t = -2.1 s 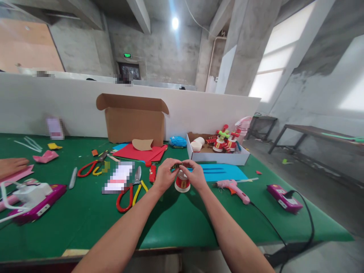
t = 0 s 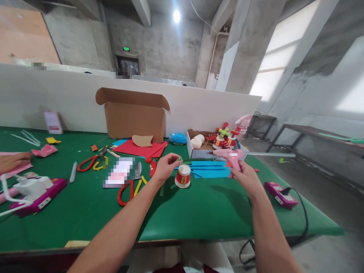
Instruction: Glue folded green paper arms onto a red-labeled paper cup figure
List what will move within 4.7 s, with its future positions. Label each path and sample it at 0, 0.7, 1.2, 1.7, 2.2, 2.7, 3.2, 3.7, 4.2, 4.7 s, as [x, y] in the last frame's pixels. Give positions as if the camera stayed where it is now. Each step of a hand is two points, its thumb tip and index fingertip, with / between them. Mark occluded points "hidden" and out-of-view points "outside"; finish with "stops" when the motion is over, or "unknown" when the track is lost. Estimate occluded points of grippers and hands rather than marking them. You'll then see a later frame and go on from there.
pink hot glue gun: [231, 157] [205, 160] [204, 161] [203, 161] [203, 161] [202, 160] [202, 161] [204, 159] [207, 158] [222, 174]
left hand: [183, 161]/[180, 159] [180, 163]/[180, 161] [180, 163]/[180, 161] [181, 163]/[180, 161] [181, 163]/[181, 160] [181, 163]/[181, 160] [181, 163]/[181, 161] [182, 163]/[180, 159] [179, 160]/[179, 158] [175, 156]/[175, 155]
right hand: [230, 168]/[230, 166] [201, 165]/[201, 169] [200, 165]/[201, 173] [200, 166]/[202, 173] [199, 166]/[201, 169] [199, 166]/[202, 170] [199, 166]/[202, 171] [201, 164]/[203, 169] [205, 162]/[205, 168] [220, 181]/[220, 184]

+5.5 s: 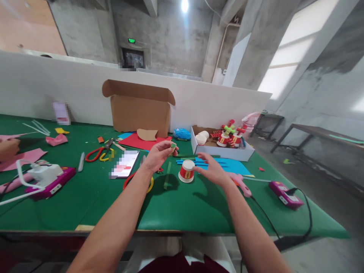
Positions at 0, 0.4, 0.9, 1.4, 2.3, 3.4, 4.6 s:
folded green paper arm: [173, 148] [166, 144] [177, 152] [179, 155] [177, 162] stops
left hand: [174, 148]/[175, 146] [167, 143]/[167, 140] [180, 155]/[179, 151] [182, 158]/[181, 156] [179, 165]/[181, 165] stops
right hand: [193, 166]/[196, 154] [201, 178]/[198, 185] [180, 174]/[185, 161] [189, 164]/[190, 158] [184, 174]/[186, 163] stops

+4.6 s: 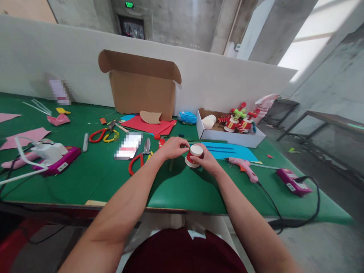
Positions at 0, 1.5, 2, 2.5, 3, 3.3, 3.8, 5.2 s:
left hand: [187, 149]/[189, 149] [189, 149]/[189, 149] [190, 149]/[190, 149] [190, 149]/[190, 150] [190, 150]/[190, 150] [191, 150]/[189, 151] [192, 150]/[189, 151] [178, 131]/[177, 136]

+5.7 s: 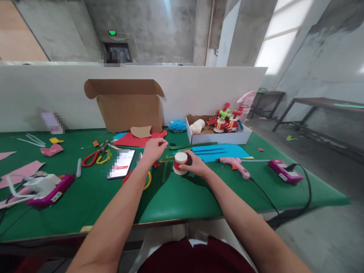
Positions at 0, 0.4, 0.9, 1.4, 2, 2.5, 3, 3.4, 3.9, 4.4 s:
red-labeled paper cup: [181, 163] [176, 154] stops
pink hot glue gun: [235, 165] [235, 165] [235, 165] [235, 165] [235, 165] [235, 165] [235, 165] [235, 165] [234, 163] [233, 149]
folded green paper arm: [177, 131] [177, 131] [177, 131] [179, 134] [197, 145] [204, 145] [198, 158] [189, 153] [197, 164] [195, 162]
left hand: [167, 142]/[167, 147] [168, 134]/[170, 136] [172, 135]/[176, 132] [173, 134]/[175, 135] [194, 152]/[195, 151] [194, 180]/[198, 176] [193, 154]/[195, 153] [195, 156]/[195, 156] [202, 164]/[200, 163] [201, 162]/[198, 160]
right hand: [178, 167]/[180, 155] [189, 150]/[190, 148] [189, 152]/[187, 152] [190, 151]/[187, 151] [195, 147]/[194, 142] [204, 141]/[205, 144] [196, 158]/[194, 158] [194, 164]/[193, 159] [241, 172]/[239, 170] [233, 161]/[233, 158]

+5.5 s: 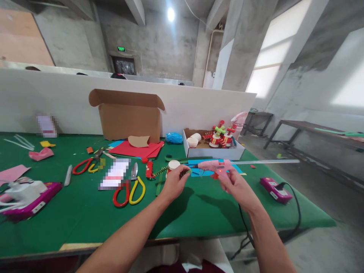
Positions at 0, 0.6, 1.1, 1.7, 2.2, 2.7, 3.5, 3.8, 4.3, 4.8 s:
right hand: [217, 174]/[215, 169] [216, 174]/[213, 174] [215, 174]/[211, 170] [214, 174]/[212, 172] [214, 174]/[212, 173] [214, 174]/[214, 176] [214, 174]/[215, 177] stops

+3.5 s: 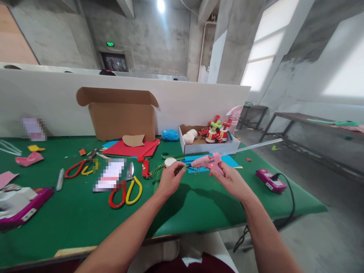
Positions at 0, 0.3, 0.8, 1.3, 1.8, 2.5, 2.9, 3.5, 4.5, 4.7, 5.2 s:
red-labeled paper cup: [169, 163] [169, 163] [169, 163] [169, 163] [169, 163] [169, 163] [169, 163] [169, 163] [169, 163] [169, 163] [176, 171]
pink hot glue gun: [209, 162] [209, 162] [210, 162] [210, 162] [213, 160] [227, 171] [226, 175] stops
folded green paper arm: [180, 169] [180, 169] [180, 169] [180, 169] [184, 168] [185, 172] [188, 168] [187, 155] [186, 163] stops
left hand: [186, 169]/[187, 168] [186, 169]/[187, 168] [186, 169]/[187, 168] [186, 169]/[187, 168] [189, 169]/[187, 166] [186, 167]/[184, 162] [187, 166]/[183, 163] [173, 157]/[171, 145] [170, 172]/[173, 151] [166, 170]/[166, 149] [175, 173]/[176, 165]
right hand: [210, 169]/[211, 172] [210, 169]/[211, 171] [211, 169]/[212, 172] [211, 169]/[212, 173] [214, 166]/[212, 171] [226, 171]/[233, 181] [201, 163]/[201, 162] [184, 151]/[184, 149] [180, 165]/[180, 162] stops

